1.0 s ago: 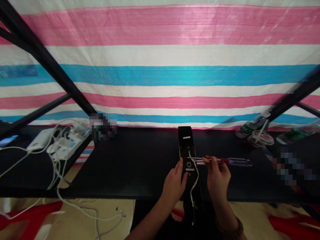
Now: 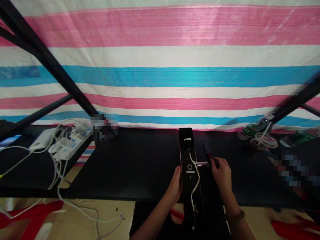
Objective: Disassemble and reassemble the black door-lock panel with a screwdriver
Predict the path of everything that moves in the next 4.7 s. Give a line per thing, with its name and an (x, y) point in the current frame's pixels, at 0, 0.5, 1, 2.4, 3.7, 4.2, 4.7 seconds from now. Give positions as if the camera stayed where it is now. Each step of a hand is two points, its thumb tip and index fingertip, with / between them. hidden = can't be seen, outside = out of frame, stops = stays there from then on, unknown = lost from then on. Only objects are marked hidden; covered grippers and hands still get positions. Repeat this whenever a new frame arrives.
left hand: (181, 166)/(186, 169) (181, 166)/(188, 164) (182, 167)/(186, 164) (181, 163)/(186, 164) (184, 174)/(186, 164) (182, 171)/(185, 166) (179, 164)/(184, 165)
right hand: (211, 159)/(211, 159) (195, 162)/(193, 156) (192, 161)/(191, 155) (192, 161)/(191, 156) (201, 170)/(201, 157) (196, 166)/(196, 155) (190, 160)/(190, 154)

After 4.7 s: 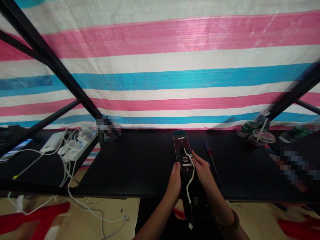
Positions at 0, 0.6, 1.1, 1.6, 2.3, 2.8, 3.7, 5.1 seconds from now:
black door-lock panel with white cable: (187, 167) (185, 164) (185, 161) stops
screwdriver with purple and red handle: (211, 159) (211, 159) (212, 157) (211, 142) (191, 147) (189, 150) (181, 147) (203, 146)
left hand: (180, 161)/(184, 162) (180, 159)/(180, 156) (180, 160)/(179, 155) (181, 161)/(180, 154) (181, 163)/(180, 155) (181, 163)/(180, 156) (180, 163)/(176, 154) (176, 156)/(177, 155)
right hand: (190, 157)/(190, 151) (188, 157)/(189, 150) (209, 160)/(211, 160) (201, 146)/(199, 148) (186, 152)/(183, 151) (185, 154)/(180, 153) (179, 149)/(178, 151) (194, 147)/(192, 148)

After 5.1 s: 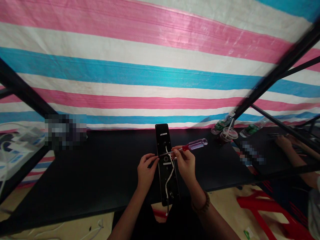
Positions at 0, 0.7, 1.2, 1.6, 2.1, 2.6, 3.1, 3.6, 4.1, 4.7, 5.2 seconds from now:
screwdriver with purple and red handle: (185, 148) (182, 121) (171, 109) (172, 110) (173, 111) (172, 110) (175, 111) (176, 112) (170, 111) (175, 113) (178, 113)
left hand: (157, 158)/(158, 157) (159, 167)/(157, 156) (162, 172)/(161, 161) stops
right hand: (176, 149)/(173, 150) (176, 121)/(173, 123) (168, 114)/(166, 118) (168, 115)/(166, 115) (169, 115)/(167, 114) (168, 114)/(166, 114) (171, 115)/(169, 113) (172, 115)/(169, 114) (166, 115)/(165, 115) (170, 114)/(168, 116) (172, 115)/(170, 117)

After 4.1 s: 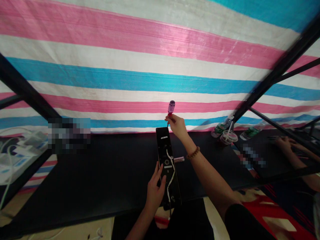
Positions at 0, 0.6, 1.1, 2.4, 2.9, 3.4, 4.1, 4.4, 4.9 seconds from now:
screwdriver with purple and red handle: (170, 115) (175, 116) (178, 117) (178, 117) (179, 118) (180, 118) (189, 151) (201, 153) (199, 163)
left hand: (164, 176)/(163, 164) (164, 176)/(162, 164) (164, 176)/(163, 164) (165, 176)/(163, 164) (165, 176)/(163, 164) (165, 176)/(163, 164) (163, 171)/(164, 167) (157, 173)/(158, 172) (144, 171)/(144, 170)
right hand: (167, 118)/(165, 118) (170, 118)/(168, 119) (172, 119)/(170, 120) (172, 120)/(171, 121) (173, 120)/(172, 121) (174, 120)/(172, 122) (184, 151)/(183, 153) (198, 152)/(195, 155) (196, 162)/(196, 167)

